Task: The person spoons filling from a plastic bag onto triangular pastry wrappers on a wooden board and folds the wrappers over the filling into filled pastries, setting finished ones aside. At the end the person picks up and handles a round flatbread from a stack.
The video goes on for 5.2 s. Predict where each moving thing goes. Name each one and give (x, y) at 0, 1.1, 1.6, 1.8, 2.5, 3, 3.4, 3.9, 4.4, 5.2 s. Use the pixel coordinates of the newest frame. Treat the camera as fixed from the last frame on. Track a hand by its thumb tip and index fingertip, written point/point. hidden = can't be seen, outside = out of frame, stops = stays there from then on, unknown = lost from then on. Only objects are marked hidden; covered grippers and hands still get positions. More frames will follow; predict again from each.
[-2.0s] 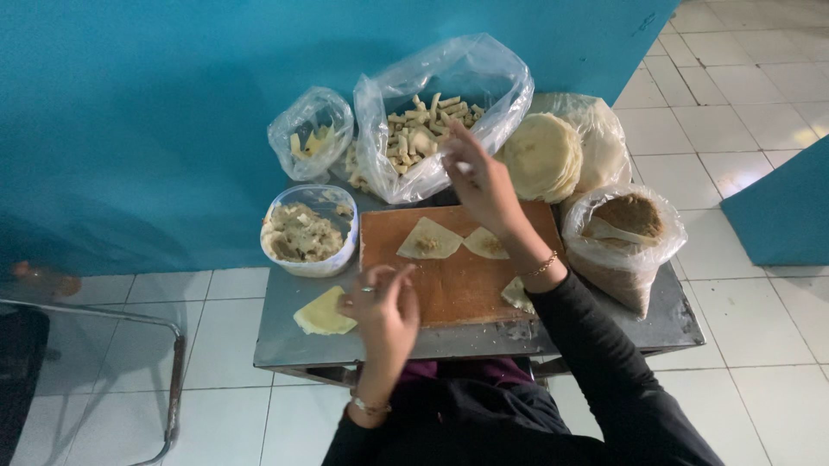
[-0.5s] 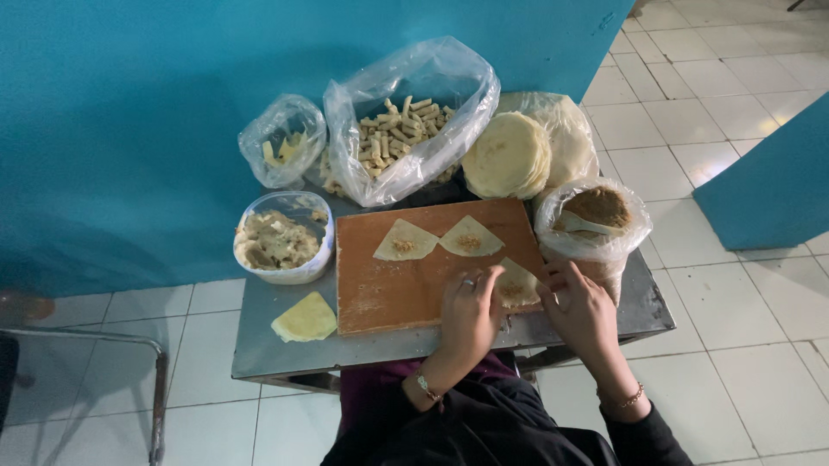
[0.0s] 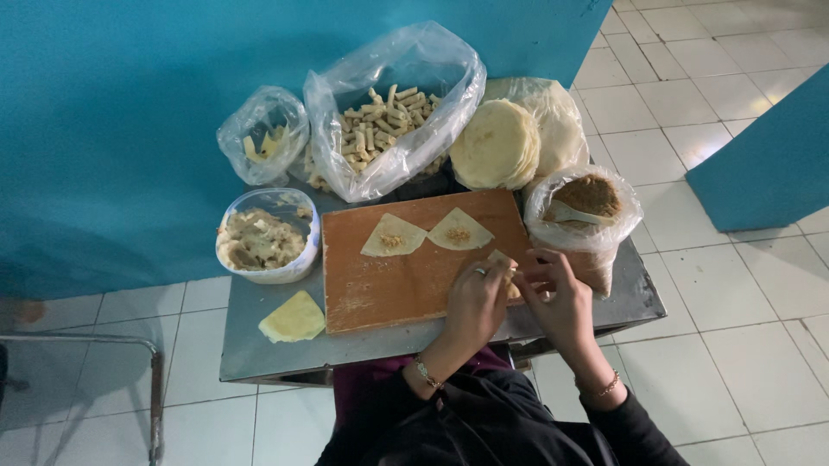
filled triangular pastry wrapper: (506, 273) (500, 274) (499, 269) (497, 269) (501, 269) (498, 266) (500, 266) (496, 266) (497, 264) (495, 258)
left hand: (507, 277)/(512, 261) (500, 306)/(497, 284) (496, 283)/(494, 280) (495, 277)/(487, 273) (494, 284)/(489, 278) (479, 287)/(486, 278) (490, 278)/(484, 273) (487, 276)/(483, 269) (482, 284)/(489, 271) (479, 281)/(482, 276)
right hand: (517, 276)/(531, 251) (521, 291)/(516, 282) (514, 285)/(513, 265) (508, 275)/(510, 265) (508, 290)/(505, 276) (510, 285)/(507, 269) (506, 285)/(504, 266) (507, 281)/(505, 269) (504, 282)/(503, 264) (507, 272)/(503, 260)

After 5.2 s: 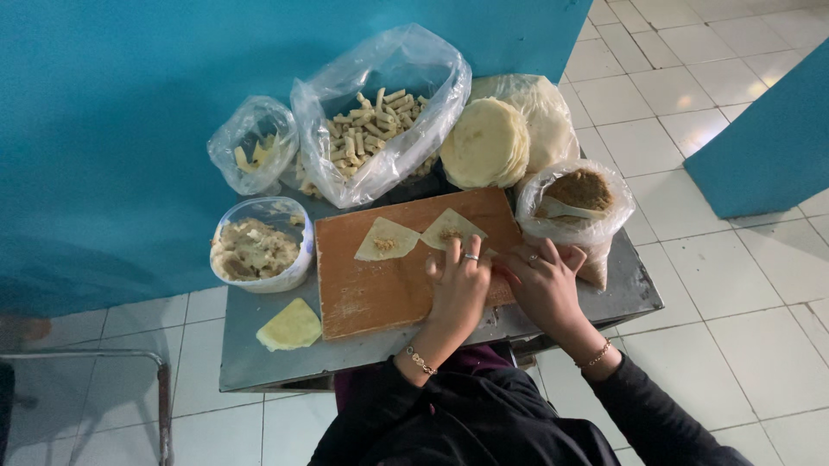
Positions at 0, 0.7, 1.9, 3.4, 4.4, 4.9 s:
left hand: (478, 280)/(480, 275) (477, 262)/(476, 254) (419, 256)/(418, 250) (447, 222)/(444, 224) (449, 240)/(462, 209) (448, 246)/(452, 234)
right hand: (505, 269)/(500, 258) (510, 270)/(492, 239) (443, 172)/(441, 163) (472, 233)/(478, 219) (466, 233)/(473, 193) (466, 243)/(458, 195)

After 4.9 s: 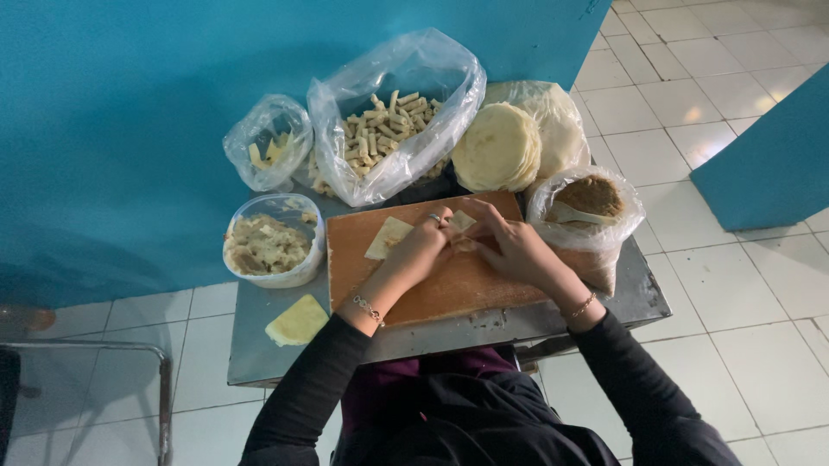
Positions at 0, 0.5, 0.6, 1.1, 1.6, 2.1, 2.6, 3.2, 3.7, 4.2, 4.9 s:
left hand: (455, 248)/(459, 237) (461, 241)/(451, 239) (459, 235)/(451, 236) (452, 230)/(448, 233) (457, 237)/(449, 232) (448, 225)/(456, 222) (457, 229)/(454, 229) (452, 223)/(459, 217) (442, 227)/(456, 213) (435, 226)/(450, 208) (363, 271)/(360, 260)
right hand: (473, 246)/(467, 198) (476, 238)/(471, 227) (477, 235)/(471, 228) (475, 240)/(470, 232) (469, 239)/(472, 233) (465, 233)/(469, 228) (468, 234)/(468, 229) (474, 230)/(469, 221) (475, 233)/(464, 212) (474, 225)/(465, 210) (440, 236)/(424, 220)

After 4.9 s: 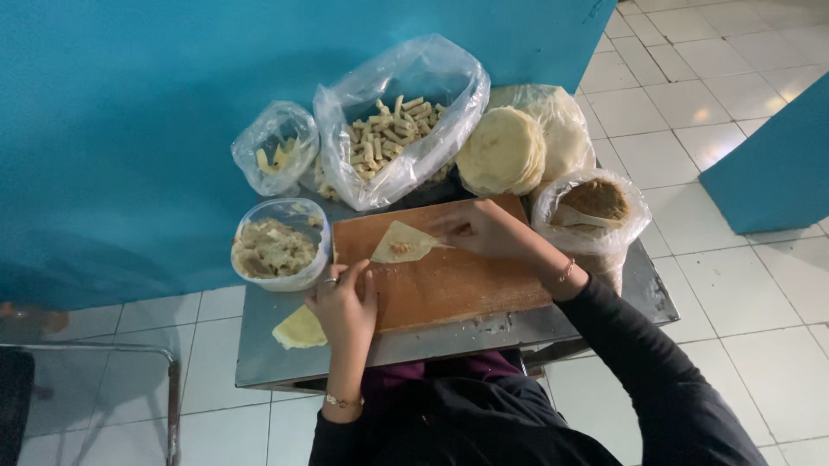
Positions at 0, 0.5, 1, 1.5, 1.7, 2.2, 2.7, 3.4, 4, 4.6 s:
left hand: (369, 275)/(365, 264) (383, 259)/(373, 261) (391, 247)/(383, 254) (393, 237)/(392, 230) (396, 234)/(396, 223) (396, 251)/(409, 227) (398, 246)/(402, 229) (404, 264)/(400, 249) (408, 243)/(396, 242) (401, 251)/(395, 248)
right hand: (445, 240)/(429, 223) (431, 222)/(437, 222) (432, 244)/(441, 240) (425, 242)/(427, 225) (423, 244)/(423, 224) (420, 244)/(415, 208) (419, 244)/(402, 214) (421, 246)/(407, 227) (413, 239)/(415, 228) (426, 244)/(416, 237)

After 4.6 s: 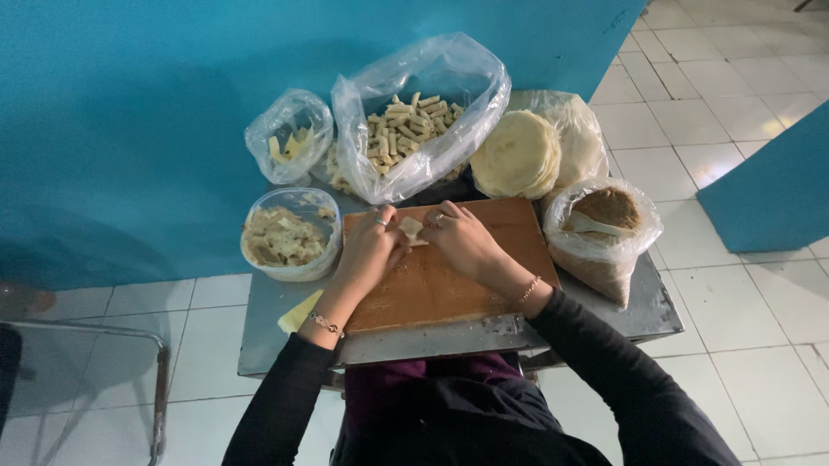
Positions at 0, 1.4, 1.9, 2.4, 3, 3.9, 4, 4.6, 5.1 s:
filled triangular pastry wrapper: (412, 233) (407, 230) (407, 229) (406, 225) (404, 223) (403, 209) (393, 237) hidden hidden
stack of triangular pastry wrappers: (299, 313) (299, 313) (299, 313) (299, 313) (299, 313) (299, 313) (316, 316) (317, 321) (381, 291)
left hand: (406, 248)/(400, 245) (401, 236)/(396, 234) (398, 243)/(395, 232) (394, 239)/(394, 226) (390, 245)/(388, 245) (301, 314)/(286, 294) (308, 320)/(289, 296) (315, 311)/(301, 306) (381, 289)/(383, 279)
right hand: (431, 243)/(421, 235) (424, 235)/(414, 232) (421, 240)/(415, 236) (420, 234)/(412, 226) (423, 234)/(410, 219) (414, 218)/(397, 200) (406, 232)/(390, 217) (448, 172)/(443, 137) (398, 320)/(396, 296)

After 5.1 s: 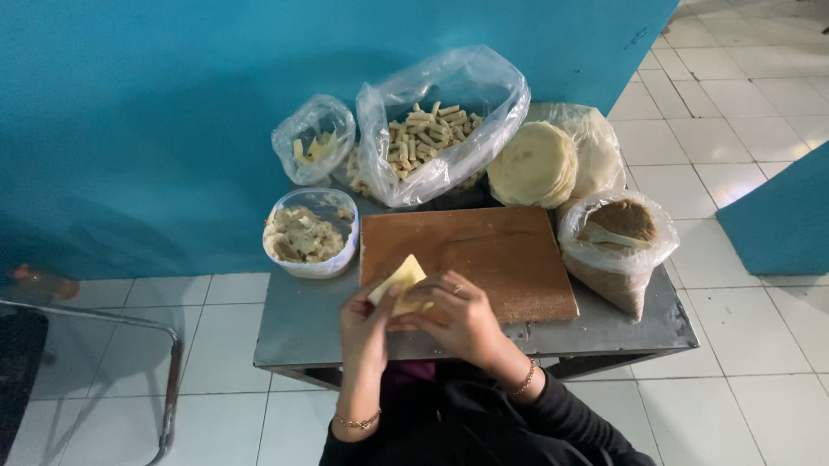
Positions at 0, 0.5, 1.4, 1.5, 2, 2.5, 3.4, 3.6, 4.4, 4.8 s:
stack of triangular pastry wrappers: (400, 285) (424, 295) (437, 314) (439, 313) (433, 300) (443, 298) (411, 301) (400, 299) (440, 308) (443, 312)
plain triangular pastry wrapper: hidden hidden (470, 294) (487, 280) (530, 272) (533, 281) stops
plain triangular pastry wrapper: hidden hidden hidden hidden hidden hidden (581, 250) (499, 262) (473, 285) (473, 285)
left hand: (393, 292)/(396, 282) (431, 312)/(429, 302) (412, 320)/(422, 301) (409, 316)/(419, 302) (413, 313)/(417, 293) (442, 322)/(440, 310) (395, 312)/(388, 304) (383, 308)/(377, 302) (445, 322)/(434, 325) (444, 326)/(434, 326)
right hand: (410, 322)/(409, 299) (437, 321)/(440, 298) (488, 276)/(480, 280) (517, 265)/(505, 266) (532, 295)/(530, 289) (482, 325)/(483, 307) (586, 246)/(583, 241) (491, 276)/(497, 268) (445, 332)/(453, 311) (465, 316)/(465, 310)

